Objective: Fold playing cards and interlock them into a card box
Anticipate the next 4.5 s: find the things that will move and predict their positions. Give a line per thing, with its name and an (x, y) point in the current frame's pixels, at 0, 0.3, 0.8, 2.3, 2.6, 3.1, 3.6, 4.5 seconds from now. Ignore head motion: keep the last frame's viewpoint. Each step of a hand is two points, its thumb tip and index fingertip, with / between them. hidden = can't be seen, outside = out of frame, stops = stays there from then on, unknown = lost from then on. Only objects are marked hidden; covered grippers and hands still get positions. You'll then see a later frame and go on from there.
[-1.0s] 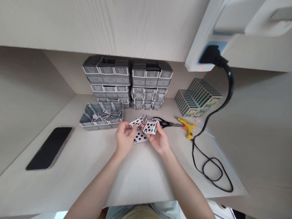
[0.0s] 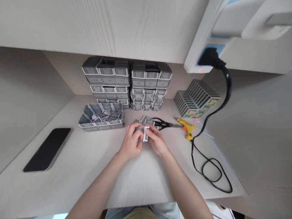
left hand: (139, 140)/(141, 141) (138, 142)/(141, 142) (142, 142)/(144, 140) (144, 131)/(146, 128) (144, 133)/(143, 123) (143, 136)/(143, 121) (145, 137)/(144, 122) (143, 134)/(148, 126)
right hand: (147, 131)/(145, 125) (145, 132)/(143, 127) (144, 133)/(141, 128) (138, 141)/(143, 126) (140, 139)/(148, 121) (151, 127)/(146, 125) (149, 128)/(147, 128) (148, 128)/(142, 130)

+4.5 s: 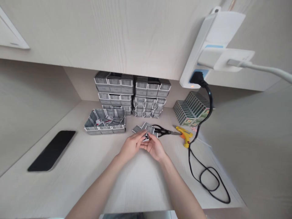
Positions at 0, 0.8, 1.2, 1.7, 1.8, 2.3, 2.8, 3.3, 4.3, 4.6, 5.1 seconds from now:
folded spade playing card: (146, 137) (146, 136) (146, 137) (146, 138) (147, 138) (145, 134) (145, 136) (144, 140) (145, 136) (147, 134) (150, 130)
left hand: (143, 139)/(148, 131) (146, 142)/(148, 130) (145, 142)/(147, 130) (145, 144)/(148, 132) (145, 144)/(148, 132) (144, 140)/(146, 128) (141, 135)/(141, 136) (143, 137)/(140, 141) (137, 131)/(140, 138) (142, 132)/(140, 141) (131, 126)/(134, 138)
right hand: (148, 133)/(143, 135) (150, 132)/(146, 132) (150, 134)/(145, 134) (149, 135)/(146, 139) (150, 134)/(147, 138) (145, 137)/(144, 137) (146, 137)/(144, 136) (147, 138)/(145, 141) (150, 135)/(148, 131) (149, 136)/(150, 135) (141, 151)/(143, 134)

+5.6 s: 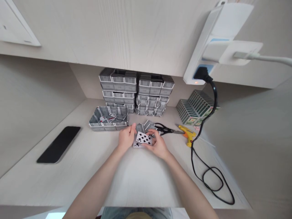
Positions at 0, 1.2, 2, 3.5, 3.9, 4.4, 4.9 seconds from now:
flat spade playing card: (144, 138) (157, 129) (155, 130) (152, 127) (151, 127) (148, 134) (149, 136)
second flat spade playing card: (138, 145) (146, 141) (145, 140) (147, 136) (148, 135) (145, 138) (146, 137)
left hand: (135, 126)/(136, 134) (148, 149)/(150, 136) (148, 146)/(150, 136) (146, 141)/(154, 132) (147, 142)/(155, 132) (145, 134)/(146, 127) (145, 132)/(143, 130)
right hand: (144, 146)/(149, 131) (160, 131)/(159, 127) (157, 132)/(157, 127) (152, 133)/(150, 135) (153, 134)/(150, 139) (150, 136)/(153, 143) (153, 133)/(152, 134)

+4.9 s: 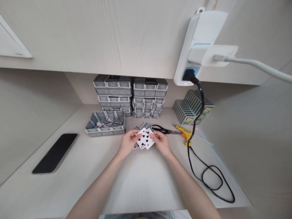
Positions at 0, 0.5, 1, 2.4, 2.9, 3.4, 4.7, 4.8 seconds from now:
left hand: (142, 135)/(140, 133) (143, 135)/(143, 136) (142, 136)/(142, 137) (141, 135)/(140, 138) (141, 135)/(141, 137) (142, 136)/(141, 137) (144, 138)/(143, 140) (144, 138)/(143, 140)
right hand: (150, 136)/(150, 136) (151, 134)/(153, 139) (151, 134)/(153, 141) (148, 136)/(149, 138) (148, 137)/(148, 138) (148, 137)/(149, 139) (148, 139)/(150, 142) (148, 139)/(150, 142)

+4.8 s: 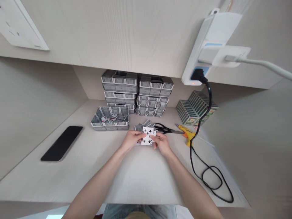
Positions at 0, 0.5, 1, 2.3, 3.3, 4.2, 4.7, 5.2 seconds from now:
left hand: (147, 135)/(146, 137) (145, 133)/(142, 139) (145, 132)/(143, 142) (150, 139)/(144, 145) (147, 136)/(142, 141) (150, 140)/(148, 145) (150, 141)/(149, 146) (145, 137)/(147, 137)
right hand: (151, 136)/(152, 139) (148, 138)/(151, 139) (149, 139)/(150, 139) (154, 134)/(155, 136) (154, 134)/(153, 134) (157, 134)/(155, 131) (155, 137)/(154, 136) (153, 136)/(153, 140)

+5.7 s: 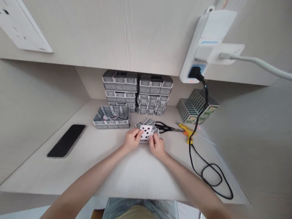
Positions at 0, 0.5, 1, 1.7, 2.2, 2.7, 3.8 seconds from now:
flat spade playing card: (146, 133) (143, 136) (143, 135) (146, 135) (150, 138) (145, 138) (146, 138)
second flat spade playing card: (147, 133) (145, 136) (145, 135) (147, 135) (150, 138) (145, 138) (146, 138)
left hand: (142, 132)/(139, 138) (140, 134)/(135, 141) (141, 135)/(137, 142) (143, 137)/(142, 141) (147, 143)/(150, 136) (142, 135)/(142, 143) (143, 135)/(143, 144)

